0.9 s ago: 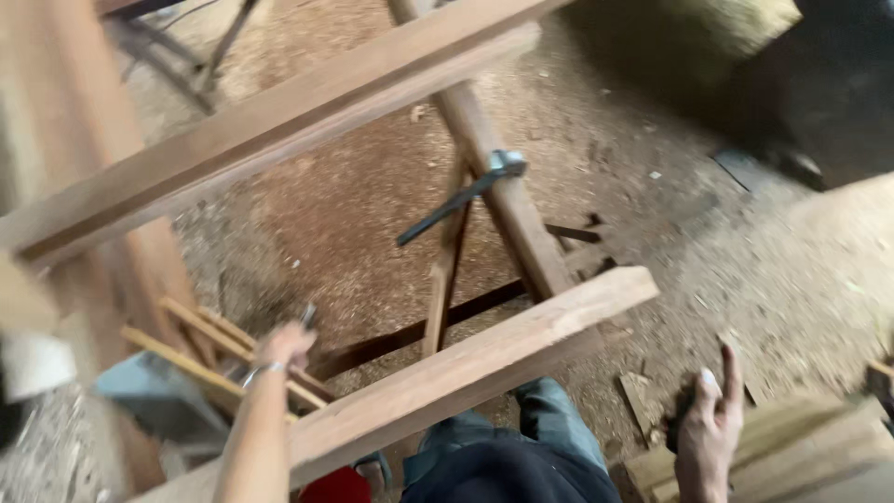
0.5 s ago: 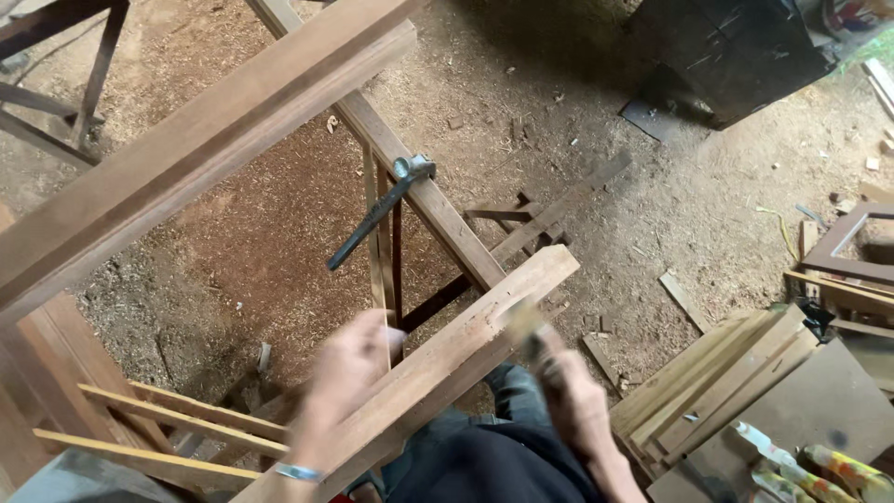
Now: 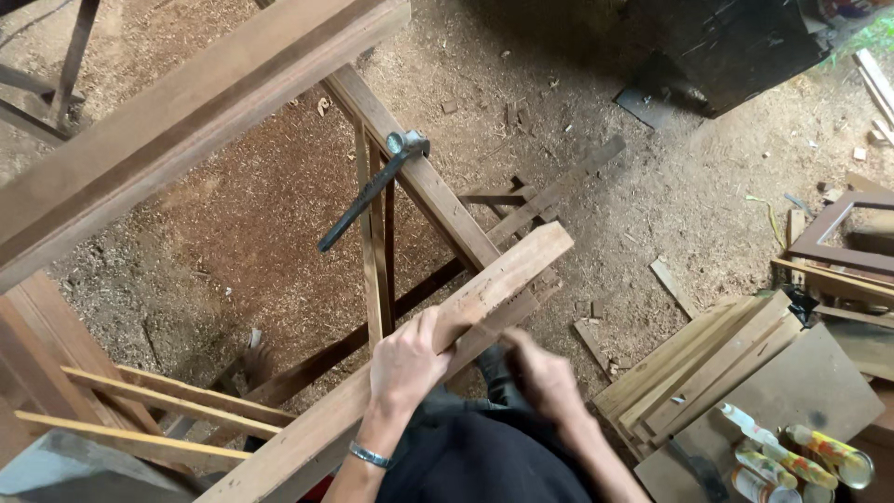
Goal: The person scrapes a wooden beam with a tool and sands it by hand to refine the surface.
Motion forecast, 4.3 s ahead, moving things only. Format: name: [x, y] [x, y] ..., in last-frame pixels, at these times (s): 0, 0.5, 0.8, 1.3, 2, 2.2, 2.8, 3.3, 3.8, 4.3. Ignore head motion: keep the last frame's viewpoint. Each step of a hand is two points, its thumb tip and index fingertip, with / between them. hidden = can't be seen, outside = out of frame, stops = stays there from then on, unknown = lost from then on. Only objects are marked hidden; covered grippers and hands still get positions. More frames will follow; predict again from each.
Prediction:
metal putty knife with dark handle: [537, 320] [544, 318] [508, 325] [605, 247] [656, 222] [586, 285] [517, 280] [513, 290] [512, 331] [516, 305]
folded sandpaper sheet: hidden hidden hidden hidden hidden hidden hidden outside [326, 397] [449, 359]
left hand: [453, 348]/[429, 312] [451, 347]/[431, 310] [447, 349]/[428, 312] [453, 340]/[424, 315] [467, 330]/[437, 307] [485, 326]/[460, 294] outside outside [335, 386]/[343, 386] [433, 355]/[418, 321]
right hand: [514, 355]/[510, 330] [544, 343]/[547, 324] [535, 323]/[523, 323] [601, 278]/[601, 283] [666, 240]/[657, 261] [599, 299]/[572, 310] [527, 293]/[504, 302] [525, 300]/[502, 306] [484, 372]/[487, 370] [481, 340]/[491, 338]

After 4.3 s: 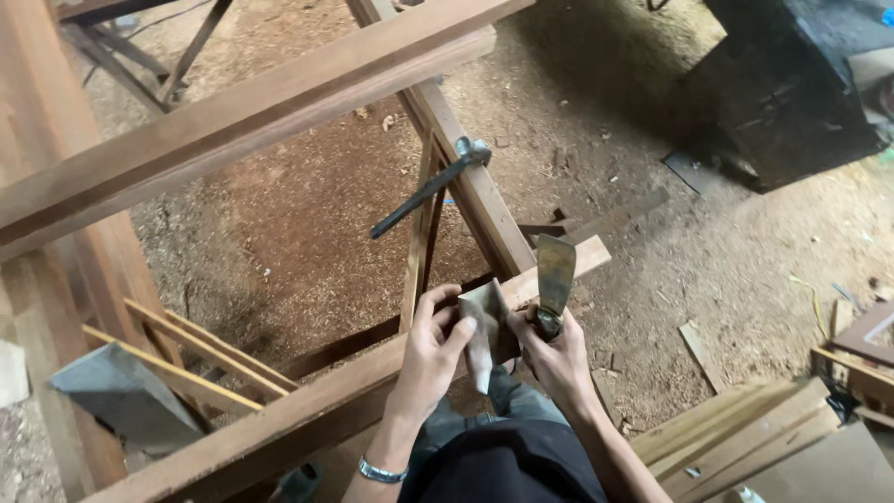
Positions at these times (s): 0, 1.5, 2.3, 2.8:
metal putty knife with dark handle: [552, 291] [513, 320] [560, 308] [550, 301]
folded sandpaper sheet: [483, 330] [505, 276] [519, 274] [528, 276]
left hand: [472, 319]/[460, 290] [489, 256]/[497, 248] [498, 267]/[509, 261] [504, 271]/[510, 259]
right hand: [515, 319]/[524, 319] [523, 346]/[528, 332] [562, 326]/[541, 322] [552, 322]/[546, 308]

